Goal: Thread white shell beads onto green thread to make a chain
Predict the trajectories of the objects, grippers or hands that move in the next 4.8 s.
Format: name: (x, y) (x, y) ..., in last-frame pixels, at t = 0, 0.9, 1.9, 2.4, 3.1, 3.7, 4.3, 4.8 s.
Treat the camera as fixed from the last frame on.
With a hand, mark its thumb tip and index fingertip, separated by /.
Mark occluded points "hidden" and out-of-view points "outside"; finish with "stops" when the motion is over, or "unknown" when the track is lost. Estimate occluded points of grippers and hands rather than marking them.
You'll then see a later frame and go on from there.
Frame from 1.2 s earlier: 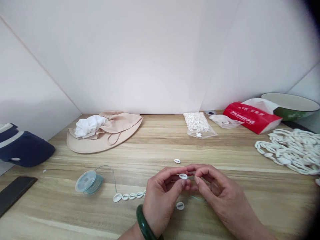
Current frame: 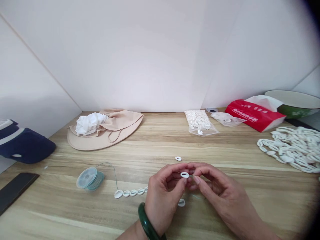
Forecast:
left hand: (190, 180)/(190, 167) (188, 177)/(191, 177) (189, 177)/(194, 180) (191, 179)/(192, 168) (192, 180)/(194, 168) (188, 179)/(193, 168) (187, 178)/(191, 166) (184, 179)/(194, 173)

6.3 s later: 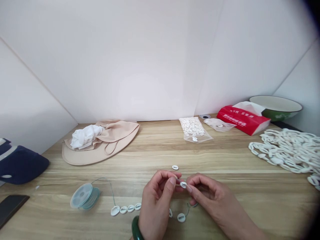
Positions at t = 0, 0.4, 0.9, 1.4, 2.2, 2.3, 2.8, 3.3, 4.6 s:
white cowrie shell bead: (183, 185) (183, 186) (191, 192) (183, 183) (181, 182) (180, 182) (182, 187) (181, 181) (181, 181)
left hand: (176, 176)/(179, 180) (181, 181)/(183, 184) (194, 194)/(186, 182) (184, 185)/(183, 180) (183, 183)/(185, 179) (185, 185)/(185, 181) (183, 179)/(185, 185) (184, 183)/(181, 175) (183, 185)/(184, 179)
right hand: (186, 186)/(187, 191) (187, 189)/(185, 192) (191, 184)/(189, 188) (194, 180)/(191, 189) (191, 180)/(193, 195) (189, 182)/(193, 198) (187, 184)/(190, 190) (188, 185)/(190, 190) (188, 186)/(189, 192)

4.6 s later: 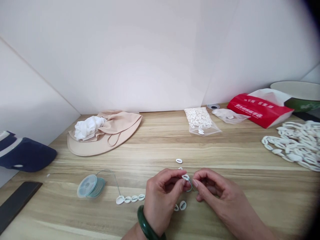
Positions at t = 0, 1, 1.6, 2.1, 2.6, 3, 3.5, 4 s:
white cowrie shell bead: (186, 177) (187, 179) (188, 179) (188, 179) (189, 180) (188, 181) (196, 197) (188, 185)
left hand: (187, 181)/(188, 175) (188, 184)/(189, 175) (188, 184)/(189, 175) (187, 183)/(190, 176) (189, 184)/(191, 180) (182, 176)/(185, 179) (186, 181)/(188, 178) (191, 190)/(194, 178)
right hand: (192, 182)/(193, 187) (193, 182)/(195, 187) (194, 183)/(194, 189) (193, 183)/(193, 189) (193, 185)/(193, 190) (196, 179)/(191, 179) (190, 185)/(190, 192) (208, 172)/(201, 175)

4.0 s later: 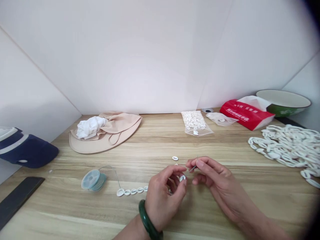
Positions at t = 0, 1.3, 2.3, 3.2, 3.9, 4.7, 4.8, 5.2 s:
white cowrie shell bead: (182, 178) (178, 192) stops
white cowrie shell bead: (176, 165) (176, 166) (183, 172) (179, 165) (181, 167) (183, 171) (183, 172) (185, 175)
left hand: (185, 181)/(187, 170) (178, 167)/(179, 165) (185, 169)/(184, 175) (181, 165)/(180, 160) (184, 168)/(182, 161) (188, 174)/(184, 163) (188, 174)/(185, 165) (185, 172)/(187, 169)
right hand: (198, 164)/(193, 168) (193, 166)/(196, 173) (187, 174)/(187, 177) (192, 170)/(193, 175) (191, 172)/(191, 178) (189, 173)/(189, 177) stops

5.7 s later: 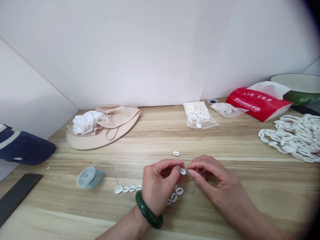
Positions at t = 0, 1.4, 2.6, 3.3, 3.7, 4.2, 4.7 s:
white cowrie shell bead: (182, 171) (184, 164) (184, 168) (185, 167) (185, 168) (186, 167) (186, 175)
left hand: (182, 166)/(186, 164) (190, 166)/(186, 163) (186, 164)/(185, 166) (188, 168)/(184, 156) (189, 170)/(184, 156) (189, 169)/(187, 161) (186, 167)/(183, 155)
right hand: (191, 171)/(189, 173) (198, 164)/(199, 168) (191, 169)/(192, 173) (193, 168)/(194, 174) (192, 169)/(193, 175) (193, 171)/(190, 174) (190, 169)/(189, 175)

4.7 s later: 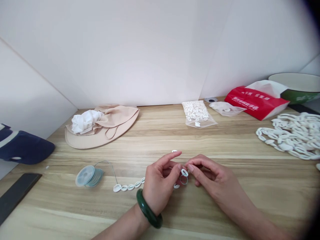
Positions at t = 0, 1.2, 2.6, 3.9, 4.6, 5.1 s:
white cowrie shell bead: (185, 173) (185, 186) (181, 184) stops
white cowrie shell bead: (174, 151) (174, 151) (176, 154) (181, 170) (179, 170) (177, 164)
green thread strung with white shells: (138, 184) (138, 186) (160, 194) (136, 187) (135, 187) (130, 188)
left hand: (184, 165)/(182, 153) (185, 169)/(185, 153) (175, 158)/(182, 154) (184, 168)/(180, 175) (187, 173)/(186, 169) (180, 167)/(181, 160)
right hand: (188, 167)/(187, 173) (185, 169)/(186, 181) (198, 158)/(198, 163) (187, 173)/(187, 177) (191, 171)/(189, 175) (193, 166)/(194, 170)

